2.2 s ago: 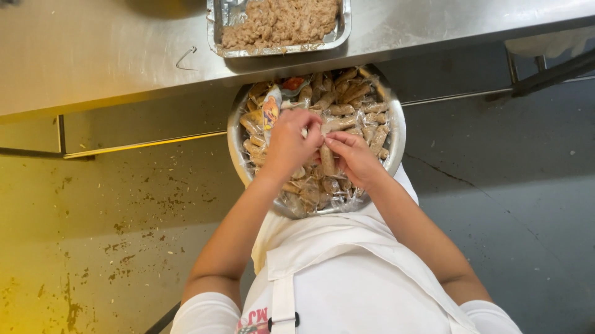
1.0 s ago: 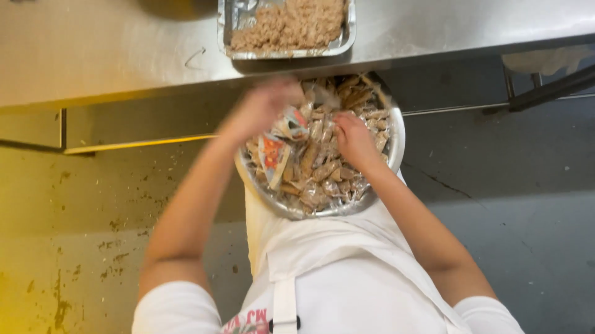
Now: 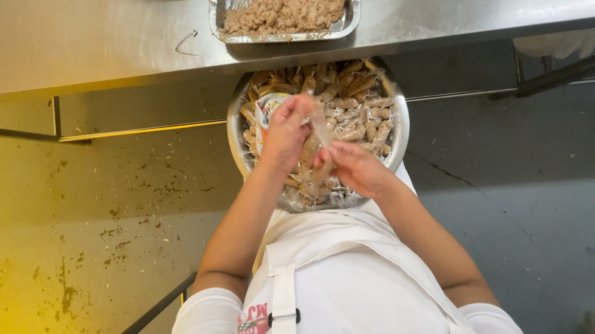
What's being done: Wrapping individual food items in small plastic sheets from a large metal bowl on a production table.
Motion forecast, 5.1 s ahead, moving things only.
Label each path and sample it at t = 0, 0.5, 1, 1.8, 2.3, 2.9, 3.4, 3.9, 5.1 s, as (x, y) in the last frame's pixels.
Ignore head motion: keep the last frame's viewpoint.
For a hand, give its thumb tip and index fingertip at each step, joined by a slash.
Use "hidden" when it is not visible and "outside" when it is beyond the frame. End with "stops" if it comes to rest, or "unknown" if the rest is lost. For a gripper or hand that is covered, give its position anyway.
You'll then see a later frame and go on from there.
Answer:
patterned white cloth: (267, 113) (267, 113) (267, 113) (267, 113) (267, 113) (267, 113) (267, 113) (267, 113) (280, 116)
plastic-wrapped sausage: (322, 167) (325, 173) (333, 164) (362, 146) (318, 117) (323, 143) (328, 166) (327, 172) (324, 165)
left hand: (307, 98)/(311, 105) (306, 109)/(310, 123) (325, 154)/(333, 135) (233, 77)/(237, 35) (325, 158)/(332, 168) (343, 135)/(345, 125) (313, 142)/(318, 157) (324, 155)/(324, 151) (297, 130)/(295, 121)
right hand: (331, 147)/(324, 160) (325, 149)/(318, 158) (327, 151)/(316, 154) (374, 142)/(364, 143) (333, 109)/(329, 113) (329, 139)/(331, 133) (327, 149)/(329, 153) (324, 152)/(325, 148) (322, 144)/(315, 142)

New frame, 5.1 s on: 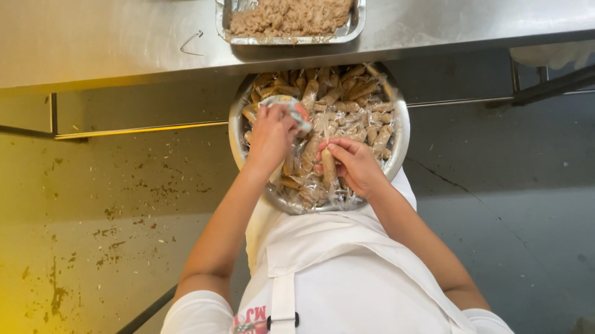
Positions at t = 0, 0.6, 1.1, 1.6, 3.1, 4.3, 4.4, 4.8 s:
patterned white cloth: (290, 116) (307, 163) (277, 131) (307, 165) stops
plastic-wrapped sausage: (328, 167) (323, 172) (347, 144) hidden hidden hidden hidden hidden
plastic-wrapped sausage: hidden hidden hidden hidden (321, 159) (320, 148) (319, 149) (336, 153)
left hand: (302, 132)/(300, 123) (308, 147)/(314, 150) (315, 138)/(317, 116) unknown
right hand: (327, 146)/(319, 145) (310, 158)/(308, 162) (353, 133)/(346, 133) (343, 149)/(343, 142) (321, 148)/(305, 153) (331, 128)/(327, 127) (330, 128)/(325, 127) (338, 137)/(334, 141)

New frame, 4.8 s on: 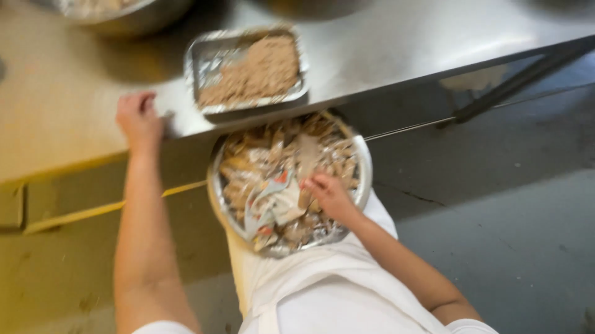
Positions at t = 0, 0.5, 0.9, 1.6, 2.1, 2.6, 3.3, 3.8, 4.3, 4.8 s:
patterned white cloth: (274, 202) (274, 202) (274, 202) (274, 202) (274, 202) (282, 203) (258, 181) (253, 194) stops
plastic-wrapped sausage: (305, 193) hidden hidden (299, 210) (302, 213) (314, 206) (292, 192) hidden hidden hidden
left hand: (149, 100)/(152, 94) (298, 175)/(305, 181) (283, 184)/(288, 187) (291, 201)/(290, 199) (294, 200)/(294, 198) (291, 198)/(289, 187) (277, 183)/(267, 158) (234, 144)/(229, 121) (267, 149)/(280, 162) (291, 192)/(297, 176)
right hand: (304, 179)/(302, 183) (297, 174)/(300, 177) (294, 190)/(294, 186) (298, 199)/(296, 189) (303, 199)/(294, 197) (309, 189)/(305, 187) (296, 174)/(286, 172) (297, 157)/(300, 159) (293, 181)/(291, 190) (290, 186)/(286, 196)

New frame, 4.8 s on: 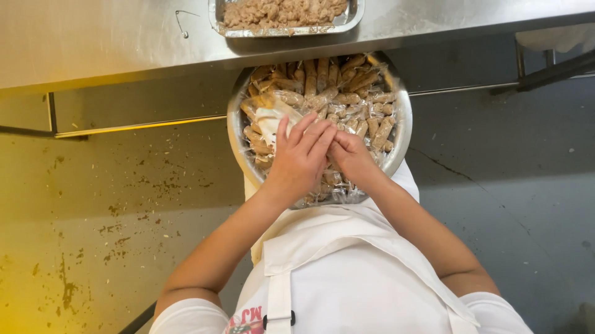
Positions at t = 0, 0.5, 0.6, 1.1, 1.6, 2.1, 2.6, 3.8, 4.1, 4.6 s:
patterned white cloth: (272, 128) (272, 128) (272, 128) (272, 128) (272, 128) (272, 128) (272, 128) (272, 128) (272, 128) (304, 163)
plastic-wrapped sausage: (333, 158) (355, 149) (364, 151) (342, 140) (313, 127) (316, 158) (323, 166) (318, 170) (324, 166) (321, 162)
left hand: (323, 145)/(334, 127) (335, 124)/(333, 122) (315, 83)/(320, 85) (281, 114)/(282, 84) (322, 143)/(334, 159) (315, 138)/(315, 146) (318, 150)/(319, 147) (315, 156)/(316, 155) (311, 142)/(311, 139) (312, 144)/(309, 133)
right hand: (322, 138)/(316, 148) (355, 139)/(354, 150) (378, 133)/(370, 144) (338, 131)/(341, 135) (336, 115)/(331, 123) (314, 148)/(316, 147) (323, 147)/(320, 142) (322, 156)/(315, 154) (317, 148)/(311, 146) (314, 148)/(312, 151)

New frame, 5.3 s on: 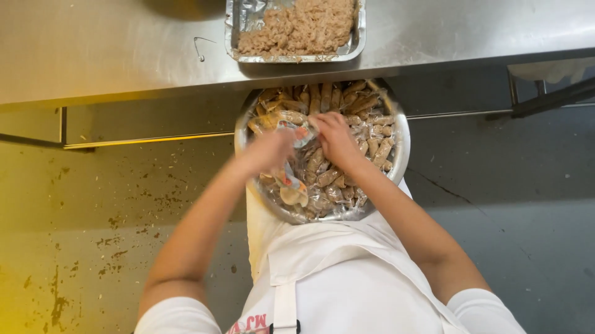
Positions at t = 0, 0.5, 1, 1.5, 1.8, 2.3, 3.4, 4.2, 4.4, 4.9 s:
patterned white cloth: (293, 165) (293, 153) (293, 153) (293, 153) (293, 153) (293, 153) (293, 153) (295, 158) (313, 163) (318, 172)
plastic-wrapped sausage: hidden (337, 152) (332, 172) (341, 174) (405, 151) (337, 153) (322, 179) (324, 179) (328, 176) (329, 178)
left hand: (289, 153)/(295, 134) (335, 143)/(337, 130) (284, 110)/(288, 99) (337, 162)/(333, 158) (308, 66)/(306, 76) (326, 144)/(318, 118) (321, 167)/(319, 164) (294, 147)/(289, 136) (322, 164)/(316, 145) (323, 167)/(319, 151)
right hand: (319, 135)/(311, 126) (338, 124)/(328, 131) (326, 153)/(319, 162) (340, 162)/(335, 166) (403, 150)/(390, 156) (333, 144)/(335, 148) (323, 165)/(325, 155) (320, 160)/(314, 159) (324, 158)/(321, 158) (322, 161)/(321, 163)

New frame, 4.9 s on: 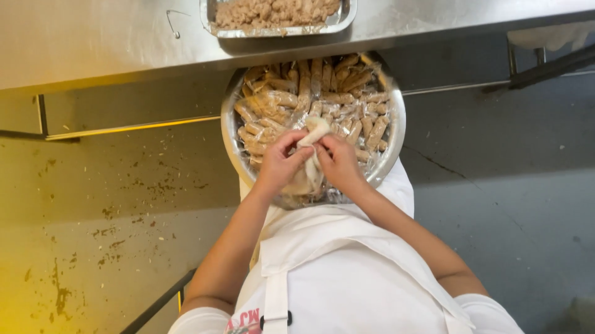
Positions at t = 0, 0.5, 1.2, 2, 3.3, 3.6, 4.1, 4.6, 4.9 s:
patterned white cloth: (307, 160) (289, 138) (292, 130) stops
plastic-wrapped sausage: (321, 162) (312, 151) hidden hidden hidden hidden hidden hidden hidden
plastic-wrapped sausage: hidden hidden hidden (323, 156) (406, 124) (371, 127) (314, 162) (317, 155) (315, 169)
left hand: (314, 151)/(309, 135) (296, 132)/(283, 106) (319, 144)/(319, 139) (331, 109)/(338, 115) (258, 21)/(264, 14) (267, 86)/(263, 52) (295, 132)/(308, 142) (310, 147)/(308, 141) (306, 153)/(304, 151)
right hand: (313, 145)/(312, 147) (312, 130)/(305, 129) (355, 107)/(359, 106) (327, 129)/(318, 126) (408, 115)/(396, 132) (364, 118)/(360, 123) (310, 131)/(307, 135) (318, 141)/(315, 138) (315, 148)/(314, 140)

